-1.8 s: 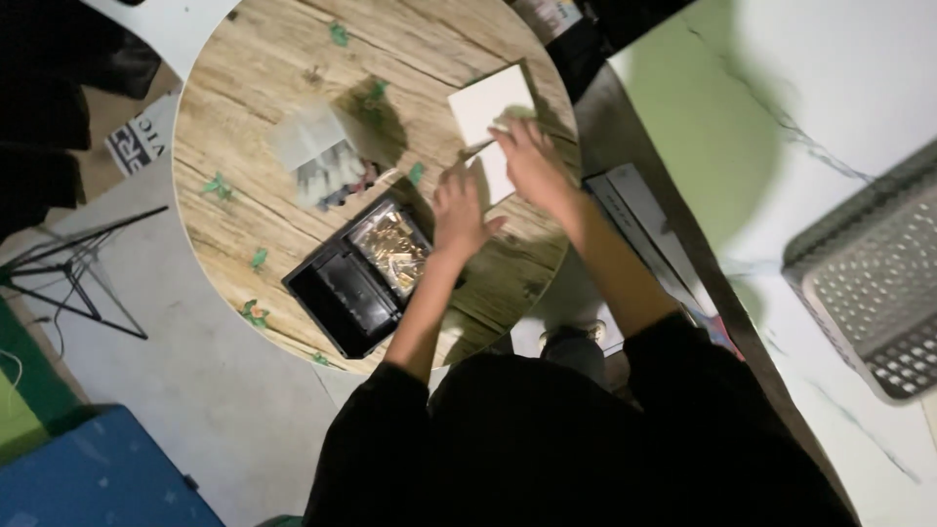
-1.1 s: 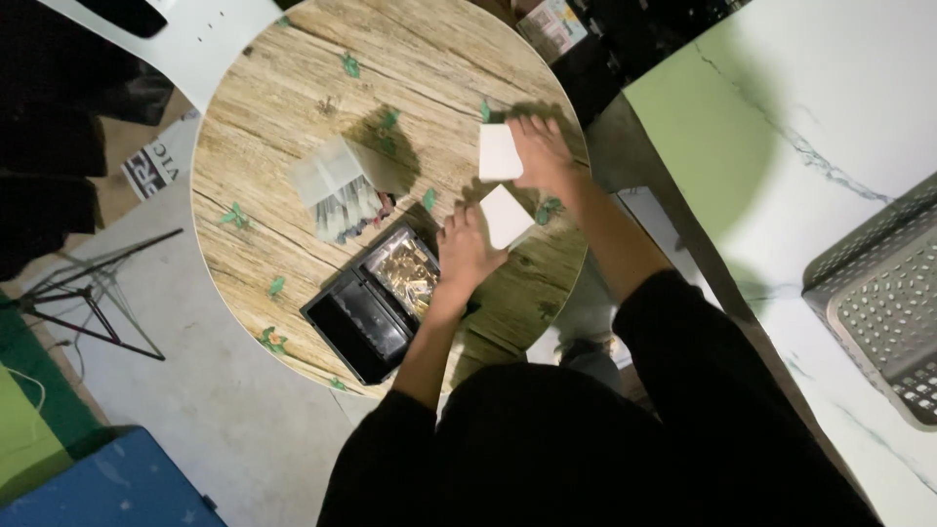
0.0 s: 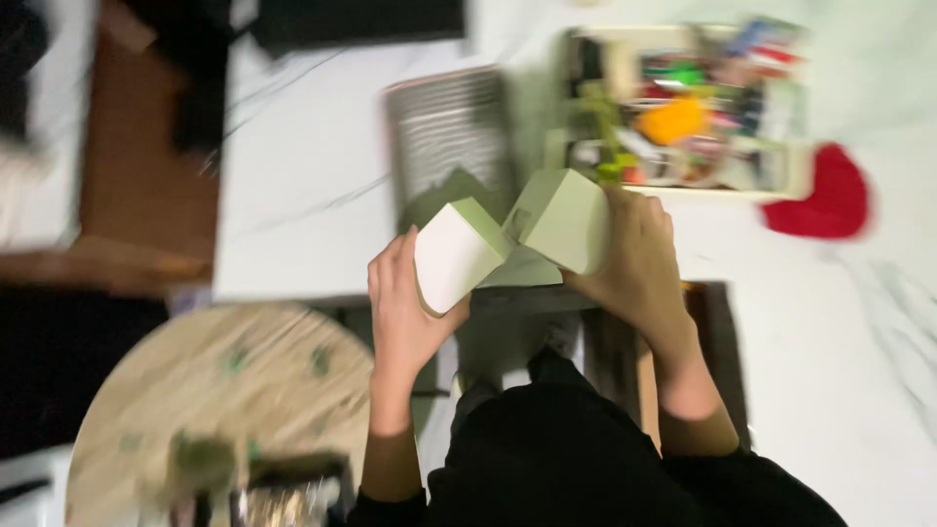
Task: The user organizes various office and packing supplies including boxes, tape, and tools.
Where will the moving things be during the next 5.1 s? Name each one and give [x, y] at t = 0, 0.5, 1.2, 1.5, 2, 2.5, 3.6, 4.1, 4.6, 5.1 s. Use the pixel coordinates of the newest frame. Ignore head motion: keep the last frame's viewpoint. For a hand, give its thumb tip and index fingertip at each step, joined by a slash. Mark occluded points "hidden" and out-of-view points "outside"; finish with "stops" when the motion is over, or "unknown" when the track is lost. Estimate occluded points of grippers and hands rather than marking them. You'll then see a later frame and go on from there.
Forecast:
small white cardboard box: [561, 220] [892, 277] outside outside outside outside outside stops
small white cardboard box: [460, 255] [782, 244] [931, 301] outside outside outside outside outside outside outside
left hand: [459, 294]/[412, 230] [783, 259]/[832, 184] [925, 277]/outside outside outside outside outside outside outside outside
right hand: [567, 262]/[604, 186] [874, 309]/outside outside outside outside outside outside outside outside outside

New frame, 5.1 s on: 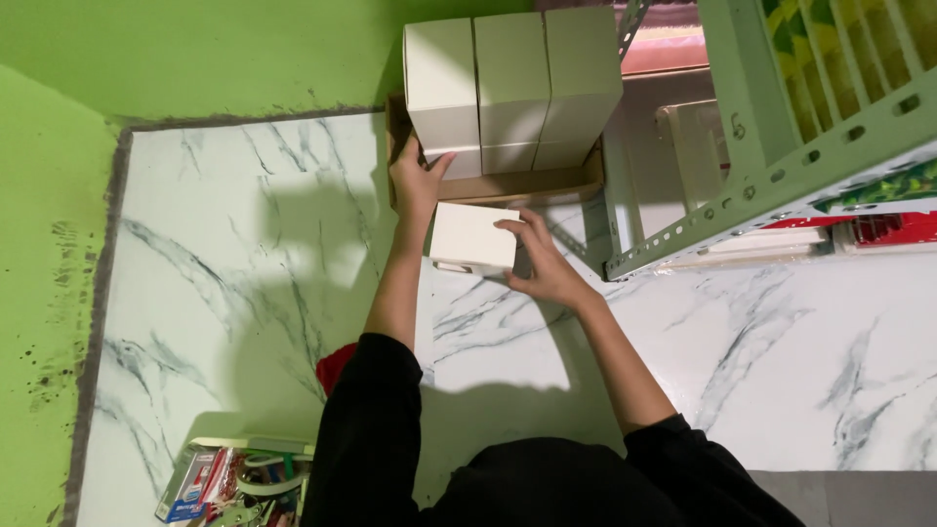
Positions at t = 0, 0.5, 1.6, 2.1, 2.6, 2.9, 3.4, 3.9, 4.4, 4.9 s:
small white cardboard box: [474, 239] [477, 234] [470, 157] [473, 165] [548, 79] [599, 16] outside [607, 21] hidden hidden
left hand: [455, 153]/[427, 124] [454, 154]/[423, 124] [427, 203]/[419, 166] [455, 212]/[426, 165] [482, 174]/[445, 122] [546, 117]/[536, 40] [551, 111]/[539, 52] [456, 303]/[434, 271] outside outside
right hand: [507, 279]/[499, 225] [503, 272]/[504, 218] [502, 195]/[500, 131] [497, 207]/[496, 139] [535, 139]/[612, 87] [547, 71]/[630, 20] [571, 92]/[681, 31] [473, 304]/[491, 244] [358, 523]/[313, 492] outside

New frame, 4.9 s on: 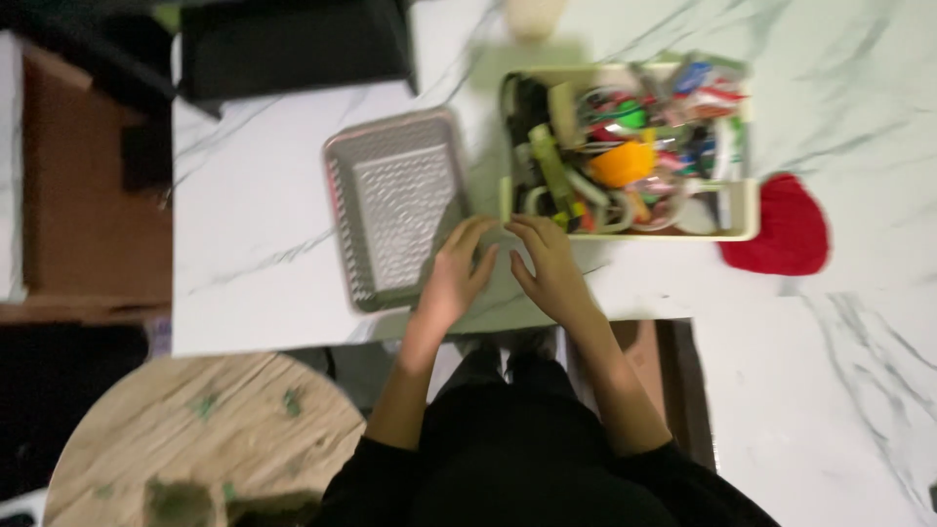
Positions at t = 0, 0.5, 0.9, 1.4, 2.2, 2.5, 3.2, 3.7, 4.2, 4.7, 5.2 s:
open black case with gold items: hidden outside outside outside [277, 509] [263, 480] [255, 486] stops
translucent pen holder with markers: hidden outside outside outside outside outside outside [111, 522] [116, 486] [115, 494] [115, 494]
left hand: [493, 248]/[491, 219] [350, 292]/[339, 274] [283, 435]/[264, 424] outside outside outside outside outside [108, 519]/[125, 506] [157, 468]/[138, 457] [367, 295]/[342, 270]
right hand: [512, 255]/[509, 223] [388, 302]/[366, 279] [301, 422]/[264, 417] outside [308, 448]/[294, 434] [291, 421]/[275, 408] outside [104, 515]/[107, 489] [107, 472]/[109, 451] [202, 439]/[177, 412] [440, 303]/[425, 279]

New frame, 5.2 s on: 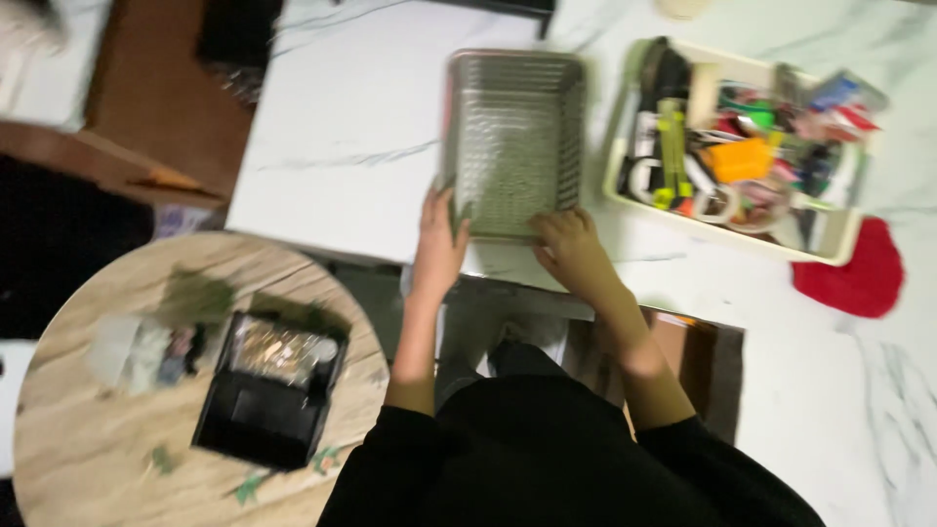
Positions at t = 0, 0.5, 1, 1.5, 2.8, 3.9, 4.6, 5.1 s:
cream mesh cup basket: [682, 7] [682, 7] [682, 7] [682, 7] outside [861, 217] [851, 317] [918, 301]
yellow and black utility knife: [672, 151] [672, 151] [669, 152] [672, 147] [671, 132] stops
left hand: [468, 220]/[451, 189] [515, 176]/[511, 146] [662, 177]/[672, 155] [667, 168]/[676, 148] outside [869, 272]/outside [833, 365]/[899, 290] [890, 340]/[908, 304]
right hand: [537, 248]/[532, 220] [573, 244]/[567, 218] [670, 197]/[708, 165] [679, 178]/[706, 166] outside [931, 273]/outside outside outside

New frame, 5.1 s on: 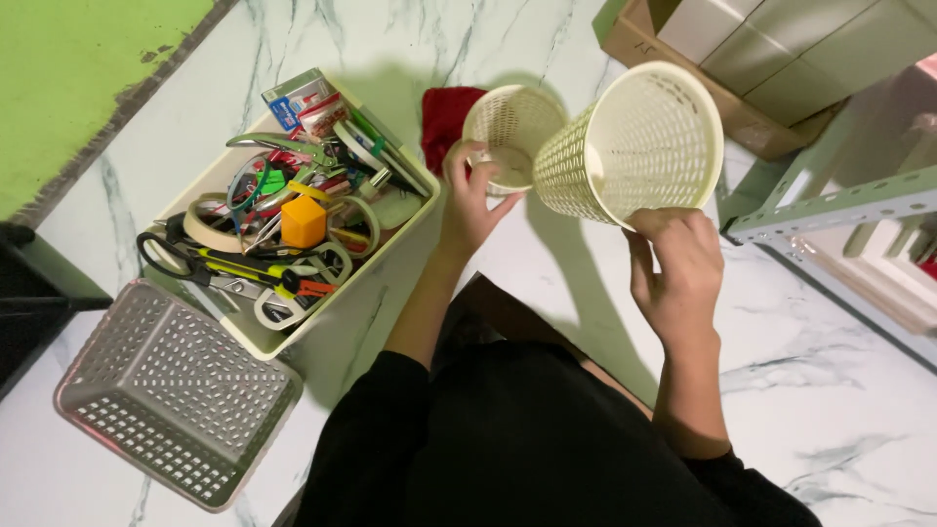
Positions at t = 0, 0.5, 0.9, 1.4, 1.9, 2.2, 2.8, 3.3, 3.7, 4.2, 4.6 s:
cream mesh cup basket: [514, 138] [498, 105] stops
cream mesh cup basket: [637, 146] [620, 167] [536, 190] [473, 196] [473, 216] stops
thin white tape roll: [350, 227] [350, 227] [350, 227] [350, 227] [350, 227] [350, 227] [345, 220] [239, 256] [170, 313] [169, 319] [168, 311]
thin white tape roll: [360, 146] [360, 146] [360, 146] [360, 146] [360, 146] [360, 146] [344, 140] [227, 252] [167, 309] [177, 309] [176, 303]
left hand: [523, 194]/[496, 170] [498, 160]/[480, 140] [463, 172]/[459, 144] [362, 242]/[352, 225] [308, 272]/[297, 256] [348, 263]/[340, 246] [351, 247]/[350, 243] [223, 270]/[236, 251] [164, 322]/[175, 302] [160, 315]/[172, 302] [156, 308]/[168, 296]
right hand: [635, 229]/[634, 222] [616, 244]/[613, 234] [548, 259]/[544, 248] [485, 251]/[485, 245] [458, 278]/[452, 239] [346, 267]/[328, 235] [347, 163]/[339, 132] [239, 265]/[212, 237] [174, 338]/[134, 312] [219, 206]/[200, 192] [205, 216]/[196, 200]

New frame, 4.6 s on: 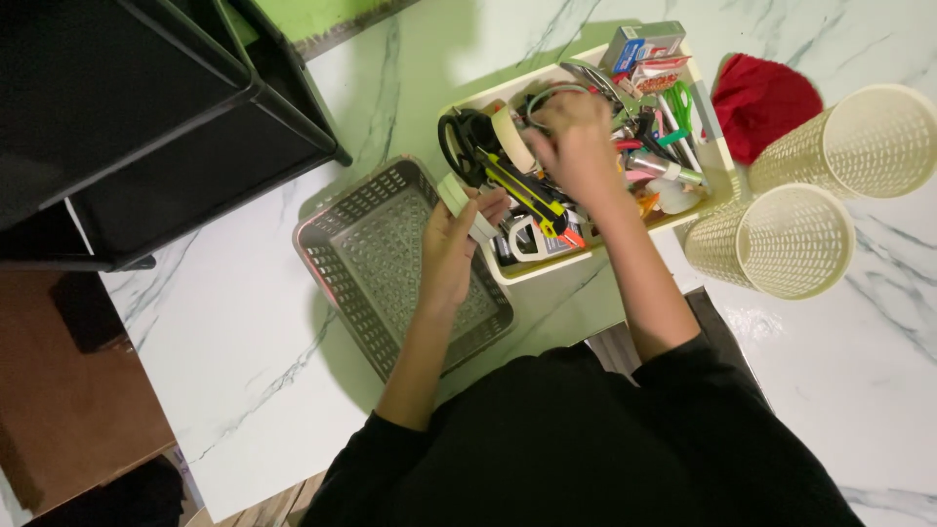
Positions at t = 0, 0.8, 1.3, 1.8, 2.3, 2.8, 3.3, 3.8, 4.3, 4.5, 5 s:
thin white tape roll: [460, 206] [472, 177] [491, 189] [478, 178] [461, 184] [477, 222] [464, 209] [455, 207] [451, 218] [450, 226] [444, 260]
thin white tape roll: [470, 202] [482, 172] [500, 184] [487, 173] [471, 179] [484, 213] [472, 200] [462, 196] [462, 211] [461, 220] [452, 252]
wide beige masking tape roll: [512, 139] [544, 143] [520, 168] [511, 165] [489, 169] [497, 198] [486, 188] [474, 184] [478, 205] [478, 216] [466, 246]
thin green tape roll: [558, 105] [558, 105] [558, 105] [572, 111] [550, 146] [510, 181] [518, 187] [493, 235] [497, 260] [496, 270] [441, 272]
left hand: [469, 202]/[476, 194] [492, 180]/[503, 166] [522, 198]/[519, 181] [502, 178]/[514, 171] [492, 184]/[498, 171] [478, 199]/[500, 177] [465, 195]/[489, 168] [473, 210]/[482, 177] [475, 241]/[490, 210] [470, 253]/[478, 228] [411, 270]/[405, 237]
right hand: [534, 131]/[540, 114] [568, 136]/[555, 142] [537, 176]/[539, 168] [582, 133]/[574, 119] [564, 167]/[570, 155] [530, 204]/[537, 186] [554, 208]/[560, 191] [523, 213]/[509, 175] [478, 267]/[473, 244] [469, 272]/[465, 247] [466, 272]/[447, 260]

